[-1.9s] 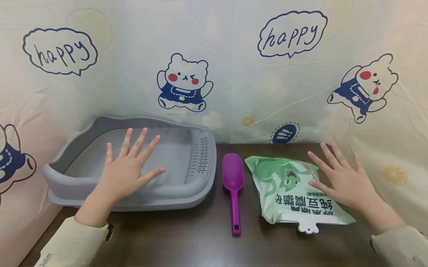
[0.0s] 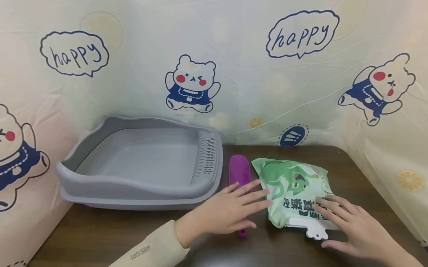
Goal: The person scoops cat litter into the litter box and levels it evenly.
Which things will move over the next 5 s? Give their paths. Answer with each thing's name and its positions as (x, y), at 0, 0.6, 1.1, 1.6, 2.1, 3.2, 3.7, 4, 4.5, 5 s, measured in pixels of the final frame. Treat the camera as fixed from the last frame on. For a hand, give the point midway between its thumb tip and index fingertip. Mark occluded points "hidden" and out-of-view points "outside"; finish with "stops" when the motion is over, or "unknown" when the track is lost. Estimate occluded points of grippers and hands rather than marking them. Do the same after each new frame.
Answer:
white piano-pattern bag clip: (315, 225) (315, 225) (314, 225) (316, 224) (314, 218) (309, 203) (303, 198) (305, 199) (310, 202) (322, 206)
left hand: (259, 215) (278, 232) (274, 227) (268, 221) (257, 215) (251, 203) (248, 194) stops
right hand: (311, 227) (309, 233) (312, 232) (316, 229) (315, 220) (304, 206) (299, 202) (301, 205) (308, 208) (319, 212)

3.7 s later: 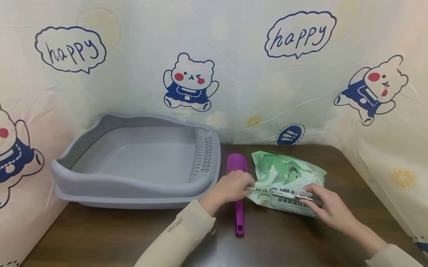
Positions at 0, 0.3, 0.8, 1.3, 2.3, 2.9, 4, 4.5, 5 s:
white piano-pattern bag clip: (301, 196) (302, 197) (308, 200) (319, 204) (341, 208) (347, 209) (354, 211) (365, 213) (374, 216)
right hand: (297, 200) (299, 203) (305, 206) (316, 210) (338, 213) (345, 214) (353, 214) (365, 215) (375, 216)

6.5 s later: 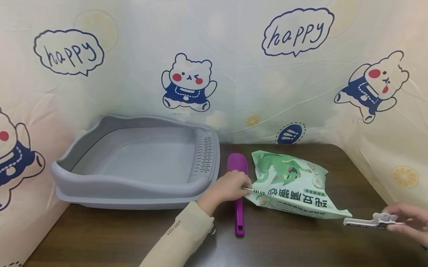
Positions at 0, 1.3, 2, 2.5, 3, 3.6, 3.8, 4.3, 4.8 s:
white piano-pattern bag clip: (375, 222) (363, 239) (362, 241) (355, 236) stops
right hand: (381, 224) (361, 234) (355, 231) (358, 225) (348, 208) (328, 192) (320, 192) (308, 198) (301, 204)

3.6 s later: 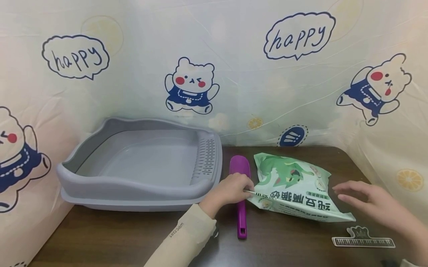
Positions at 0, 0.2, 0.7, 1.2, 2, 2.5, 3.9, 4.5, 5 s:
left hand: (247, 197) (246, 197) (247, 197) (247, 197) (247, 196) (249, 195) (255, 206) (254, 208) (256, 198)
right hand: (331, 195) (323, 194) (310, 200) (303, 207) (303, 209) (303, 207) (305, 223) (302, 234) (301, 230)

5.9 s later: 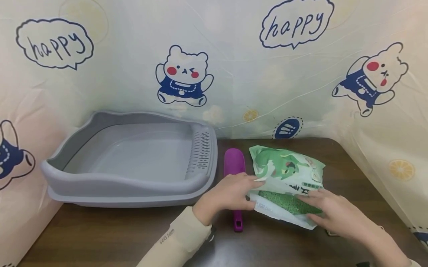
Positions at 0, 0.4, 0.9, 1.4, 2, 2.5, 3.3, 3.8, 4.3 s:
purple plastic scoop: (235, 169) (235, 169) (235, 169) (235, 169) (235, 169) (235, 169) (235, 169) (238, 182) (236, 181)
left hand: (255, 194) (258, 183) (258, 172) (257, 165) (256, 177) (239, 173) (231, 192) (237, 203) (234, 206)
right hand: (296, 208) (297, 193) (294, 189) (296, 181) (298, 188) stops

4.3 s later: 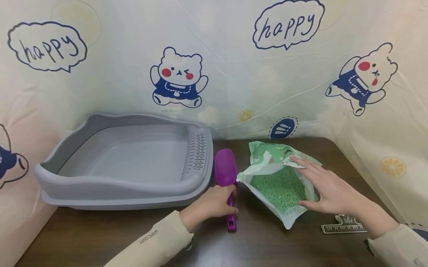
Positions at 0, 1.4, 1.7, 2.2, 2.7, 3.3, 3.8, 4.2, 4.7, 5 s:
purple plastic scoop: (227, 181) (230, 150) (239, 149) (260, 168) (267, 182) (264, 189) (261, 189) (260, 187) (262, 184) (262, 183)
left hand: (229, 206) (219, 171) (223, 175) (227, 180) (232, 186) (240, 193) (240, 192) (241, 189) (244, 186) (246, 186)

